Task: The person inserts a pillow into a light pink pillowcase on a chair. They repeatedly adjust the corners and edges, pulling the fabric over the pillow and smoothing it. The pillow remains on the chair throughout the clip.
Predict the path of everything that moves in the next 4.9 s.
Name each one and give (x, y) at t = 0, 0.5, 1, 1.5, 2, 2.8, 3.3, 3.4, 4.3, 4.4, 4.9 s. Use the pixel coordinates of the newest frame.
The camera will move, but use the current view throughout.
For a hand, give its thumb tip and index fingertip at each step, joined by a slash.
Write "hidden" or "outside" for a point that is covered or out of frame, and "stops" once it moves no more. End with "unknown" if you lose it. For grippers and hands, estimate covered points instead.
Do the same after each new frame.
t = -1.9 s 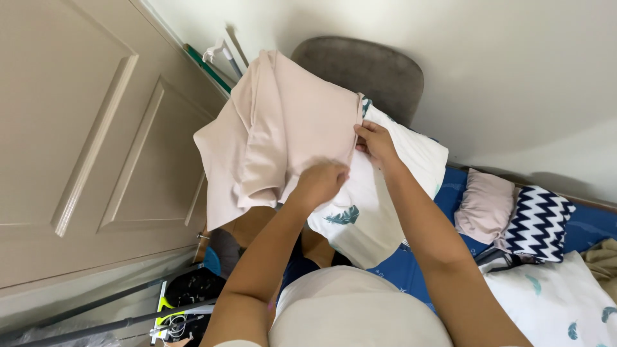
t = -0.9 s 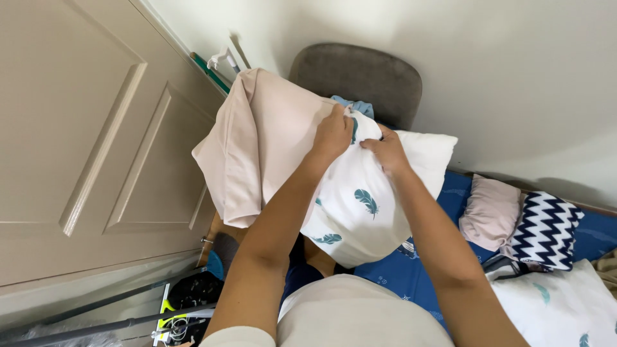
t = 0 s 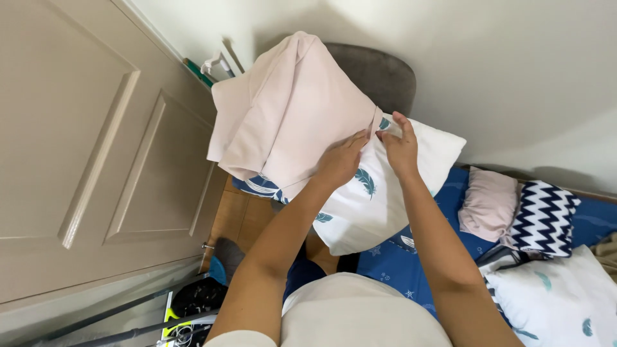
light pink pillowcase: (294, 111) (292, 112) (293, 102) (293, 104) (310, 113) (327, 124) (326, 114) (328, 112) (294, 110) (293, 110) (295, 127)
white pillow with teal feather print: (384, 185) (387, 179) (388, 169) (397, 164) (406, 167) (410, 194) (416, 174) (419, 170) (397, 165) (392, 171) (391, 196)
left hand: (359, 153)/(366, 139) (330, 173)/(331, 167) (318, 187)/(310, 174) (338, 174)/(335, 164) (286, 134)/(283, 131) (312, 127)/(305, 126) (351, 193)/(344, 188) (353, 199)/(347, 194) (344, 154)/(339, 148) (343, 142)/(344, 144) (379, 138)/(379, 144)
right hand: (384, 134)/(391, 118) (364, 124)/(368, 145) (392, 95)/(382, 95) (355, 121)/(362, 103) (316, 144)/(323, 123) (345, 164)/(350, 165) (376, 188)/(384, 185) (371, 192)/(379, 187) (409, 139)/(406, 120) (397, 146)/(405, 118) (341, 164)/(342, 148)

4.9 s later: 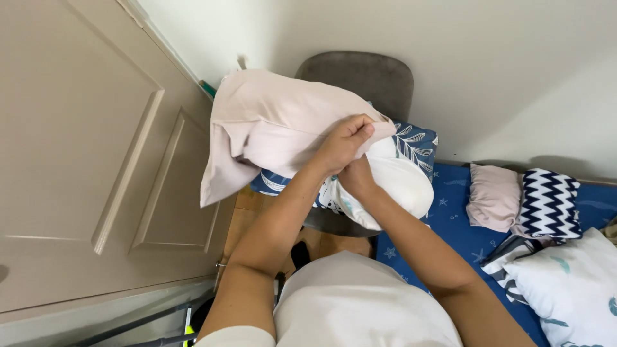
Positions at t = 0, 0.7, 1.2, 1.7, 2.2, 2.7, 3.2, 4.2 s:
light pink pillowcase: (287, 120) (282, 121) (273, 120) (276, 117) (283, 110) (278, 108) (282, 102) (264, 127)
white pillow with teal feather print: (388, 183) (387, 170) (379, 161) (361, 197) (364, 178) (367, 161) (370, 158) (361, 146)
left hand: (368, 123)/(369, 130) (353, 122)/(357, 126) (350, 124)/(350, 129) (370, 140)/(369, 141) (339, 155)/(342, 145) (314, 151)/(312, 147) (327, 138)/(328, 140) (321, 161)/(317, 155)
right hand: (336, 157)/(336, 141) (350, 198)/(356, 175) (355, 157)/(354, 144) (358, 134)/(353, 130) (363, 127)/(365, 125) (339, 175)/(343, 156) (349, 154)/(349, 146) (338, 138)/(333, 142)

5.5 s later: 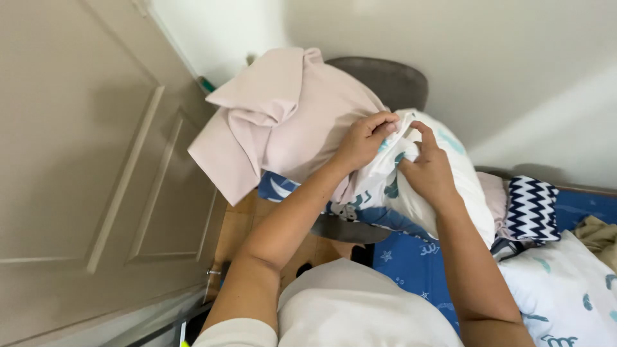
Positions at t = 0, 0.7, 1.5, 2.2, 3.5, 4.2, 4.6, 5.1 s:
light pink pillowcase: (294, 118) (329, 97) (335, 95) (329, 91) (329, 99) (346, 102) (345, 107) (346, 92)
white pillow with teal feather print: (424, 175) (409, 180) (391, 185) (410, 179) (399, 183) (419, 181) (420, 184) (433, 167)
left hand: (392, 128)/(395, 121) (421, 128)/(421, 130) (406, 135)/(407, 135) (375, 124)/(376, 112) (369, 129)/(378, 131) (389, 145)/(392, 140) (370, 172)/(366, 163) (378, 153)/(373, 148)
right hand: (400, 161)/(412, 124) (410, 130)/(414, 127) (412, 115)/(403, 116) (374, 162)/(405, 120) (382, 137)/(374, 132) (401, 139)/(391, 138) (408, 133)/(414, 126) (378, 194)/(397, 153)

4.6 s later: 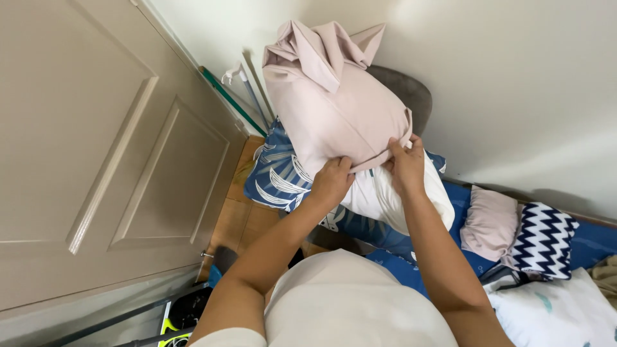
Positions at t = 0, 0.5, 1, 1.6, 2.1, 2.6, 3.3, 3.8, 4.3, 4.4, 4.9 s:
light pink pillowcase: (333, 106) (332, 92) (316, 82) (311, 105) (306, 122) (315, 141) (302, 133) (300, 141) (306, 120) stops
white pillow with teal feather print: (400, 191) (414, 175) (402, 158) (420, 163) (404, 179) (406, 188) (404, 175) (403, 175) (380, 188) (382, 187) (385, 178)
left hand: (352, 174)/(349, 165) (360, 156)/(356, 150) (355, 137)/(359, 134) (390, 127)/(392, 122) (381, 137)/(382, 128) (383, 188)/(395, 182) (363, 132)/(363, 122) (377, 136)/(371, 140) (405, 126)/(406, 128) (402, 124)/(401, 125) (398, 121)/(382, 137)
right hand: (393, 138)/(401, 132) (357, 197)/(379, 158) (385, 148)/(387, 132) (373, 132)/(377, 130) (377, 151)/(380, 128) (389, 134)/(380, 136) (414, 150)/(411, 140) (389, 156)/(403, 132) (358, 158)/(357, 148) (358, 160)/(353, 151) (400, 169)/(403, 158)

